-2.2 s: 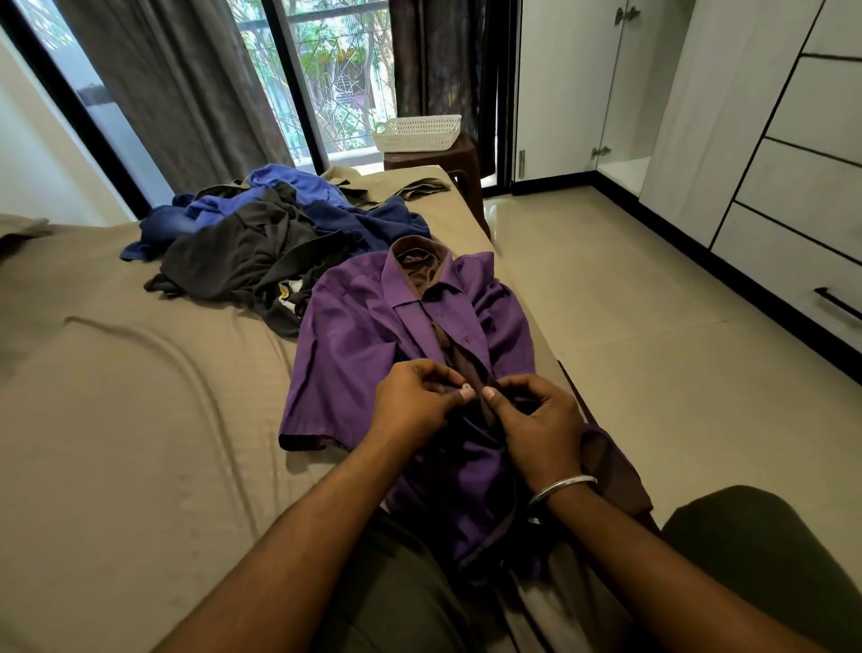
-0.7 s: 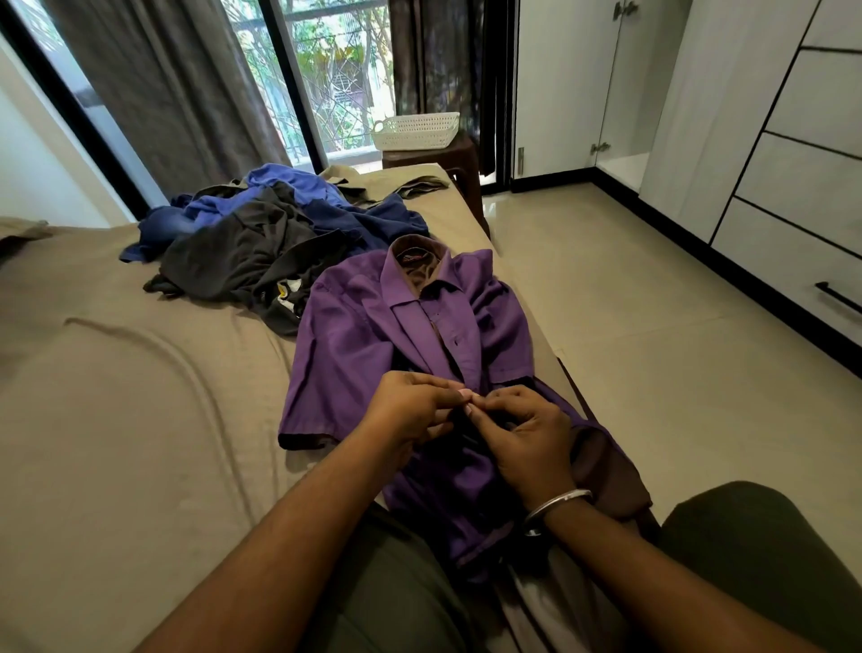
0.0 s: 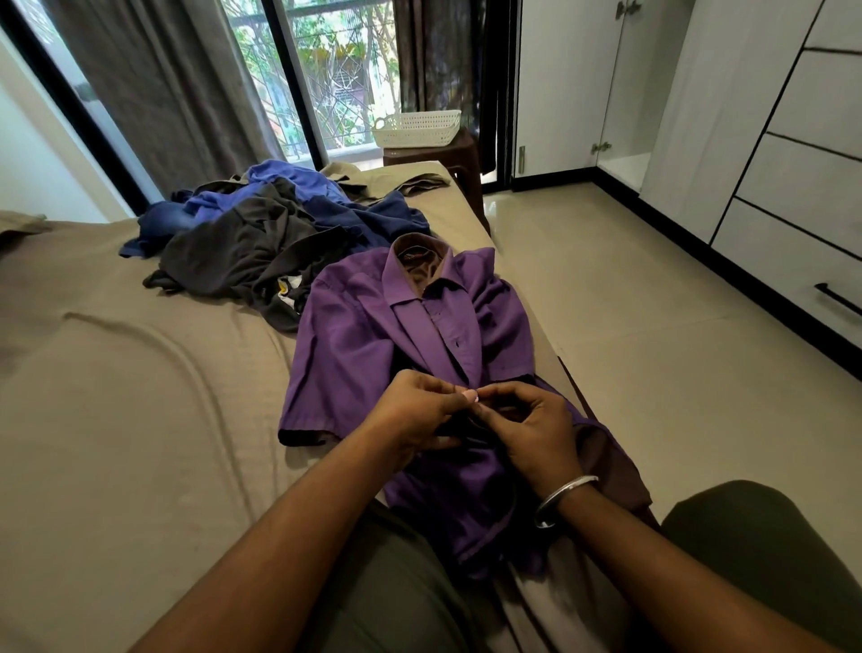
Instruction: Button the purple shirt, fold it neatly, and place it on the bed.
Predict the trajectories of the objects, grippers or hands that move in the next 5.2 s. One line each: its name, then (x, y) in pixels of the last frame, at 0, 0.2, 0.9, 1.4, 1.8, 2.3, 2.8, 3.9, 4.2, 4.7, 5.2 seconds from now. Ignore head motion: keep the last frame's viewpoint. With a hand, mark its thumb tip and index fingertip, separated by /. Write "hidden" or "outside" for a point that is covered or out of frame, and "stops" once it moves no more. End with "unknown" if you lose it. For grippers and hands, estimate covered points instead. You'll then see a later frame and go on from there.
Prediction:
purple button-up shirt: (435, 368) (435, 367) (440, 387) (443, 385) (445, 387) (447, 389) (454, 397) (455, 402) stops
left hand: (472, 395)/(474, 401) (468, 401)/(468, 404) (474, 456)/(476, 450) (461, 396)/(441, 418) (459, 399)/(448, 404) (444, 381)/(430, 368) (467, 380)/(467, 381) (470, 383)/(469, 388) (467, 383)/(469, 389) (474, 392)/(471, 398) (455, 393)/(463, 405)
right hand: (469, 406)/(474, 394) (468, 413)/(475, 399) (468, 403)/(479, 409) (466, 414)/(484, 407) (464, 418)/(474, 410) (470, 397)/(490, 383) (490, 377)/(485, 381) (476, 386)/(478, 379) (489, 381)/(475, 378) (469, 405)/(471, 399) (458, 412)/(477, 400)

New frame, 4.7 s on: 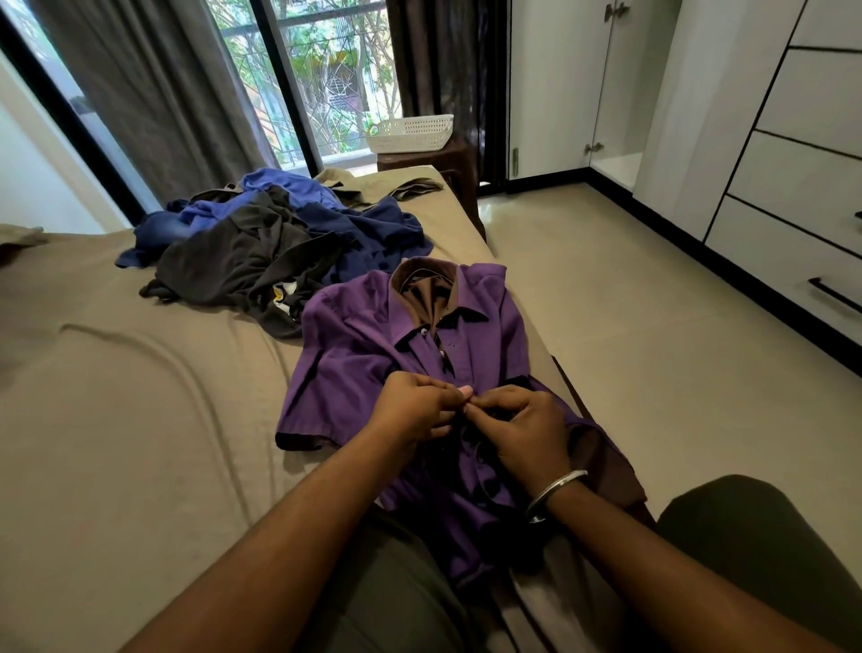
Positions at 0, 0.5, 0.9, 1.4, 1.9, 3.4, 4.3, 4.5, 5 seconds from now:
purple button-up shirt: (448, 404) (448, 409) (450, 407) (449, 419) (448, 428) stops
left hand: (468, 394)/(465, 399) (449, 395)/(457, 406) (455, 407)/(461, 413) (487, 472)/(489, 482) (459, 376)/(460, 373) (462, 387)/(459, 391) (470, 391)/(466, 390) (467, 392)/(466, 395) (461, 387)/(461, 390)
right hand: (462, 407)/(464, 401) (451, 414)/(470, 401) (463, 404)/(469, 403) (480, 389)/(497, 401) (465, 374)/(469, 370) (491, 394)/(483, 385) (472, 395)/(474, 385) (474, 395)/(473, 381) (485, 389)/(476, 375)

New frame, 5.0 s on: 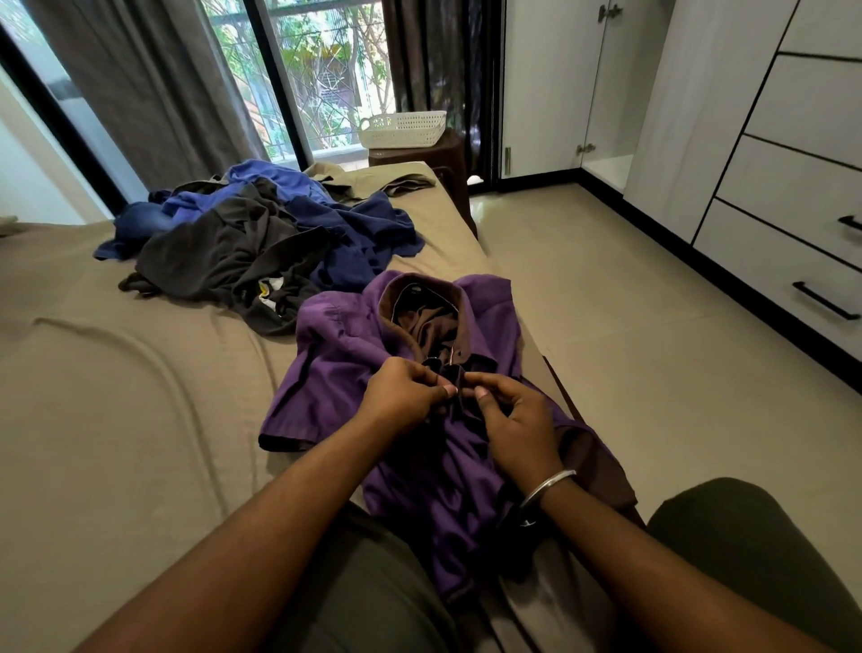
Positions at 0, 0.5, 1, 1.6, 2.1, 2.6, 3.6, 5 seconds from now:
purple button-up shirt: (435, 431) (434, 433) (435, 433) (434, 434) (435, 434) (437, 456) (433, 435) (430, 436)
left hand: (451, 387)/(451, 391) (461, 400)/(457, 398) (447, 392)/(449, 395) (449, 395)/(448, 398) (464, 389)/(456, 399) (459, 446)/(461, 451) (450, 384)/(438, 362) (462, 374)/(468, 360)
right hand: (476, 390)/(466, 375) (459, 405)/(462, 394) (455, 405)/(459, 394) (457, 401)/(459, 401) (468, 397)/(465, 402) (469, 384)/(483, 396) (488, 363)/(476, 352) (481, 376)/(471, 367)

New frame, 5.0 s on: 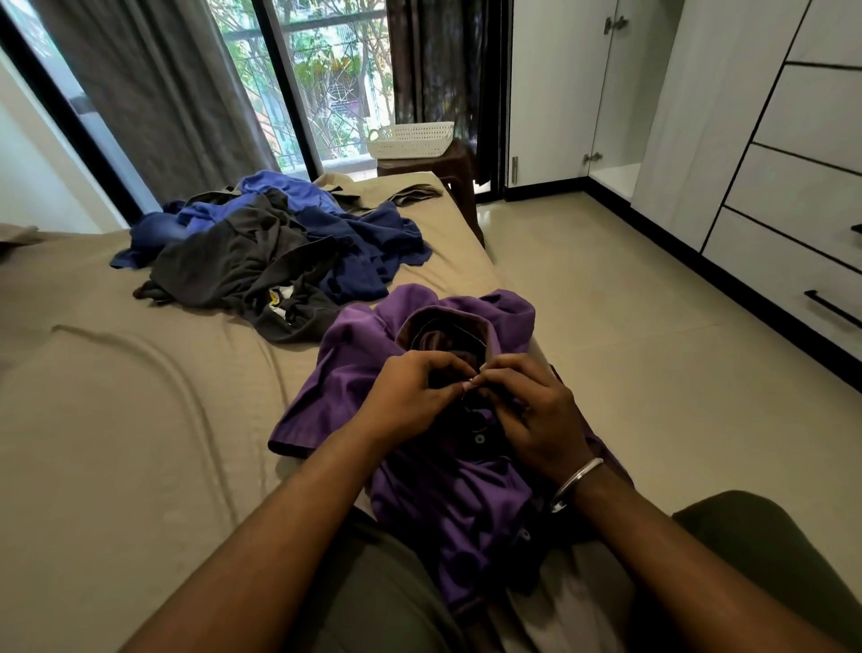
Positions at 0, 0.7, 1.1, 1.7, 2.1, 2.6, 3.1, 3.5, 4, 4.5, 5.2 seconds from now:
purple button-up shirt: (438, 444) (437, 447) (437, 447) (440, 448) (450, 434) (488, 382) (477, 383) (457, 380) (443, 408) (446, 394) (677, 24)
left hand: (470, 382)/(476, 369) (484, 402)/(470, 381) (468, 391)/(465, 376) (480, 399)/(471, 383) (486, 375)/(488, 353) (509, 342)/(510, 329) (507, 360)/(503, 344) (507, 358)/(504, 340) (501, 375)/(498, 362) (507, 353)/(507, 340) outside
right hand: (488, 385)/(478, 375) (488, 389)/(479, 377) (482, 391)/(478, 376) (491, 393)/(479, 373) (495, 365)/(491, 363) (511, 337)/(508, 339) (515, 348)/(511, 348) (514, 349)/(513, 357) (503, 357)/(507, 371) (516, 340)/(521, 353) (625, 18)/(604, 23)

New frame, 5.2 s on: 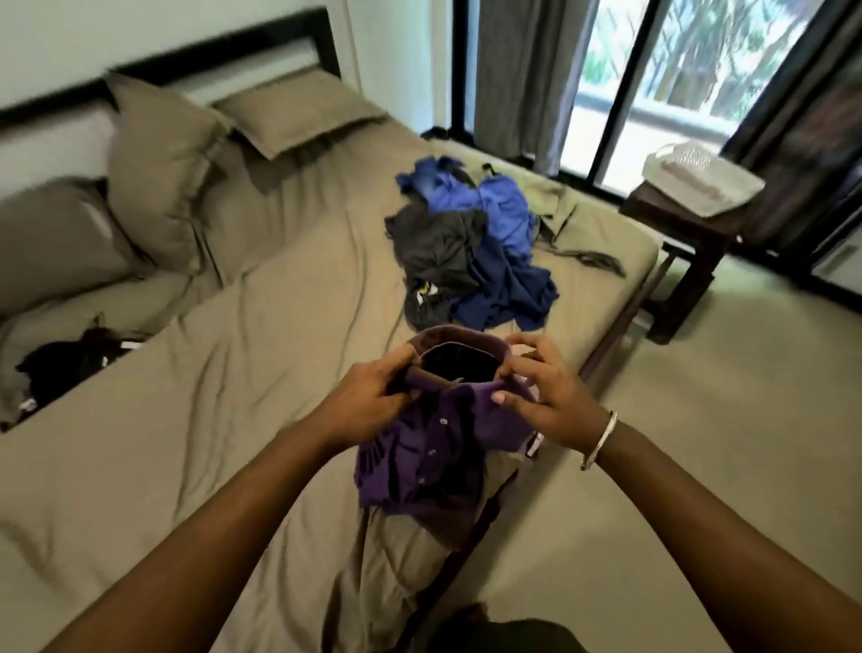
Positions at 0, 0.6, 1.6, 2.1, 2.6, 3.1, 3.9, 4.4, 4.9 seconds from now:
purple button-up shirt: (434, 434) (412, 344) (276, 391) outside outside (299, 529) (275, 488) stops
left hand: (414, 394)/(422, 380) (250, 270)/(243, 237) unknown
right hand: (493, 397)/(497, 386) (390, 183)/(359, 117) outside (99, 179)/(98, 215) (277, 374)/(277, 386) (295, 360)/(288, 366) (266, 373)/(257, 369) (265, 363)/(271, 356) (313, 369)/(329, 355)

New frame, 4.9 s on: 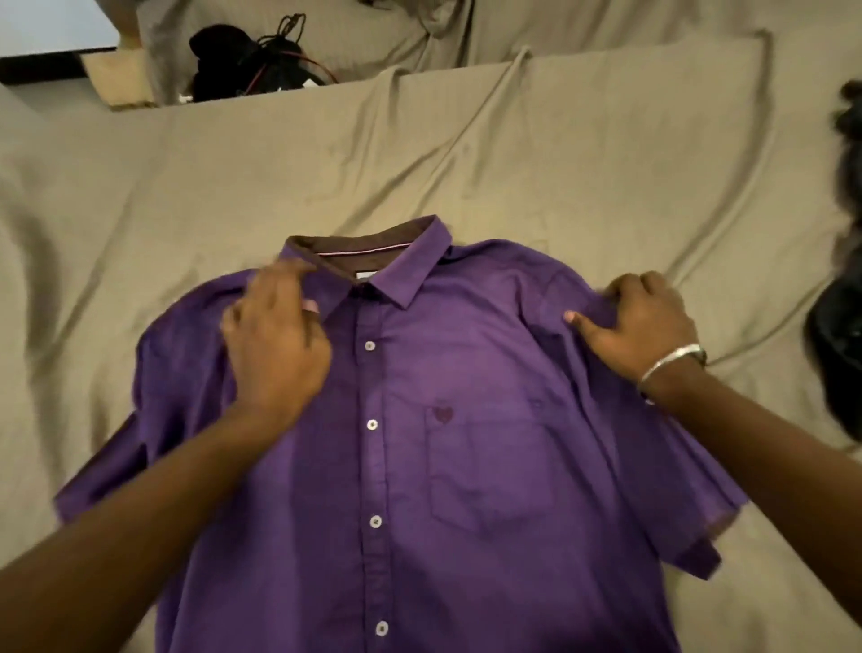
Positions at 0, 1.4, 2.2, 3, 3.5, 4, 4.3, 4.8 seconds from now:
purple button-up shirt: (397, 471) (453, 501) (529, 576) (463, 591) (436, 551) (407, 541) (407, 546) (398, 550)
left hand: (306, 313)/(305, 271) (582, 380)/(570, 323) (792, 361)/(766, 344) (653, 434)/(653, 401) outside/(554, 572) outside outside outside/(202, 650)
right hand: (569, 317)/(608, 306) (829, 331)/outside (729, 570)/(718, 549) outside outside outside/(578, 623) outside/(619, 648) outside/(404, 568)

